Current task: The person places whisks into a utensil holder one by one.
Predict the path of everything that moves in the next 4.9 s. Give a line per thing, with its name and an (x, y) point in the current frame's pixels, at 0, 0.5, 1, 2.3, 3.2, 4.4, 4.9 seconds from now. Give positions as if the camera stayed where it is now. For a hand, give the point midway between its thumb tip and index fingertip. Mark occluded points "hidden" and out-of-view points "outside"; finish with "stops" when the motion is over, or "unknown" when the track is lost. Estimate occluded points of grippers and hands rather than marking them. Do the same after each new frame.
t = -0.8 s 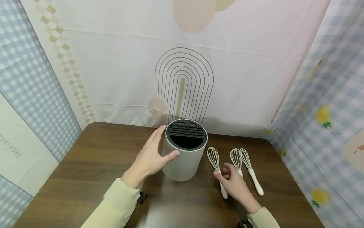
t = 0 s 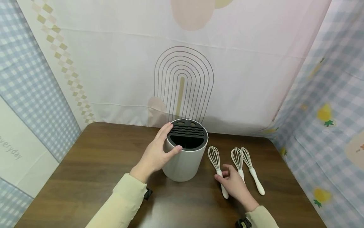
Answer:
white balloon whisk: (219, 171) (217, 172) (225, 154) (230, 124) (195, 131) (179, 137) (179, 137)
right hand: (220, 170) (220, 172) (226, 155) (224, 129) (193, 134) (194, 136) (213, 139)

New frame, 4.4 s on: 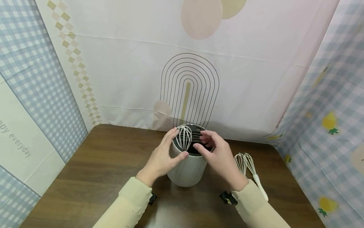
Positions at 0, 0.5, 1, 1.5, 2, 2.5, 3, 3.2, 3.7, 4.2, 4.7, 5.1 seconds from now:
white balloon whisk: (243, 172) (243, 172) (243, 172) (243, 172) (243, 175) (243, 175) (243, 176) (243, 176) (240, 167) (241, 153) (243, 135) (241, 127)
right hand: (199, 139) (218, 143) (237, 154) (246, 166) (245, 174) (245, 178) (244, 181) (244, 181) (240, 172) (238, 159) (238, 142) (234, 133)

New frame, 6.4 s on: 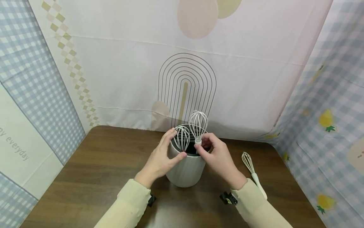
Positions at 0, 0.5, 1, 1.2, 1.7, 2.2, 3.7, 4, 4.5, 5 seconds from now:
white balloon whisk: (198, 136) (197, 140) (194, 143) stops
right hand: (198, 143) (199, 147) (199, 145) (202, 143) (216, 145) (230, 155) (253, 170) (253, 172) (253, 175) (252, 177)

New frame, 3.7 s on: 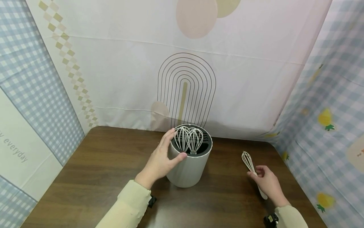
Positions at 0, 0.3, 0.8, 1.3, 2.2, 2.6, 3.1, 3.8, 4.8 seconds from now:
narrow white whisk: (254, 174) (253, 173) (252, 174) (251, 174) (243, 155) (239, 152) (237, 149) (231, 140) (234, 124)
right hand: (253, 169) (253, 171) (253, 175) (252, 177) (242, 157) (239, 155) (236, 153) (231, 145) (230, 130)

